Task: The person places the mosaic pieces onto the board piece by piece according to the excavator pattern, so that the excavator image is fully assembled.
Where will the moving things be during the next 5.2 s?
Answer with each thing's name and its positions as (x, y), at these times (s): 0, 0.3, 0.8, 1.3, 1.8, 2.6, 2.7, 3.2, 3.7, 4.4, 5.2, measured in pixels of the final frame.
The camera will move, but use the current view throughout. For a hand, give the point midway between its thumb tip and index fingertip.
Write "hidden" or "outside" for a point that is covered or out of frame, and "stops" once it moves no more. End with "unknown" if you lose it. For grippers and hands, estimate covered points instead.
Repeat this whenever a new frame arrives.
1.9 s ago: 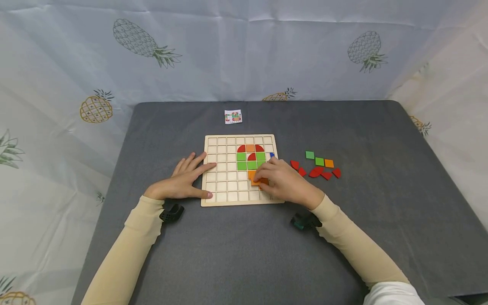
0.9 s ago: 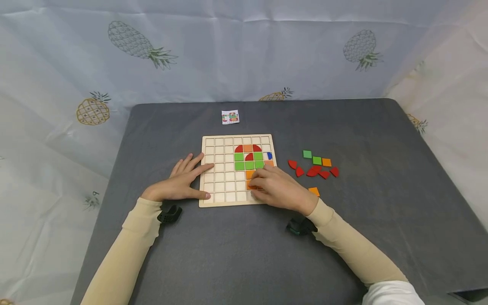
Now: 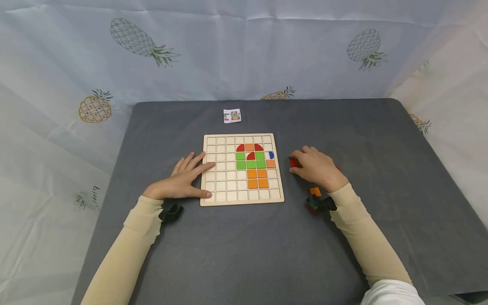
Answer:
red quarter-circle tile: (294, 163) (293, 162) (287, 160) (275, 164) (272, 172) stops
red quarter-circle tile: (301, 172) (301, 172) (301, 172) (301, 172) (301, 172) (301, 172) (301, 172) (301, 172) (299, 170) (299, 167) (277, 169)
right hand: (291, 165) (292, 164) (287, 162) (276, 166) (273, 173) (272, 169) (275, 166) (295, 164) (300, 172) (298, 169) (277, 174)

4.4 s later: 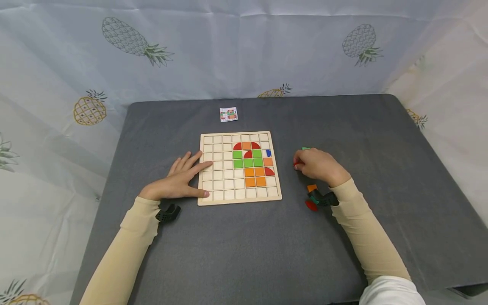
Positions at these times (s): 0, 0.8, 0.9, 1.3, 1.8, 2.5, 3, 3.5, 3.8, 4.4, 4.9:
red quarter-circle tile: (296, 164) (274, 168) (272, 173) (270, 179) stops
red quarter-circle tile: hidden hidden hidden hidden hidden hidden (310, 171) (306, 166) (299, 164) (274, 142) (249, 140)
right hand: (295, 167) (274, 172) (274, 175) (273, 181) (272, 181) (282, 167) (309, 165) (308, 168) (302, 169) (273, 145) (246, 140)

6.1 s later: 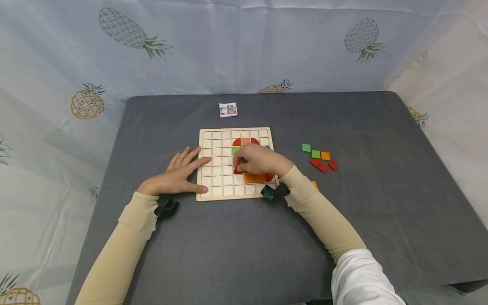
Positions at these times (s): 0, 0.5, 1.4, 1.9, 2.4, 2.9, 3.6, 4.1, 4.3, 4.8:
red quarter-circle tile: (315, 162) (315, 162) (315, 162) (315, 162) (314, 161) (314, 160) (285, 150) (247, 168) (238, 175) (239, 177)
right hand: (236, 171) (235, 170) (285, 142) (315, 159) (315, 163) (315, 165) (281, 153) (243, 173) (238, 179) (236, 181)

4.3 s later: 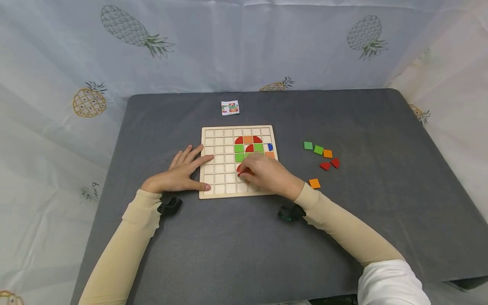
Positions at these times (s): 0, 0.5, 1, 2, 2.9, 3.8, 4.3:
right hand: (240, 177) (239, 179) (237, 179) (269, 148) (325, 144) (335, 161) (334, 159)

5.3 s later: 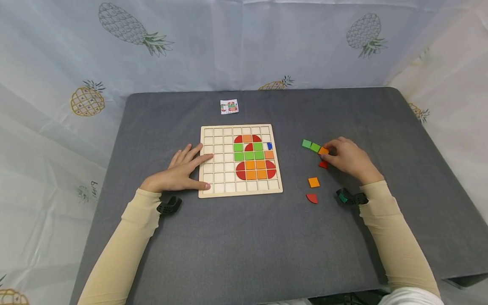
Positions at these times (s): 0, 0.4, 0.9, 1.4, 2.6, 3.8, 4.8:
orange square tile: (323, 152) (322, 152) (320, 153) (297, 150) (226, 145) stops
right hand: (324, 152) (316, 149) (314, 152) (292, 150) (221, 148) (257, 130) (302, 142)

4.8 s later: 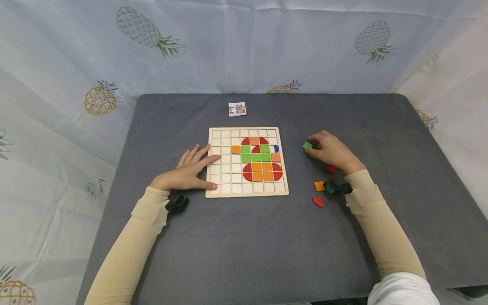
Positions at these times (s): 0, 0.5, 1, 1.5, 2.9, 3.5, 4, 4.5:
mint green square tile: (307, 146) (299, 139) (263, 127) (232, 138) (225, 150) stops
right hand: (309, 145) (299, 139) (262, 129) (229, 140) (231, 148) (291, 140) (327, 145) (341, 156)

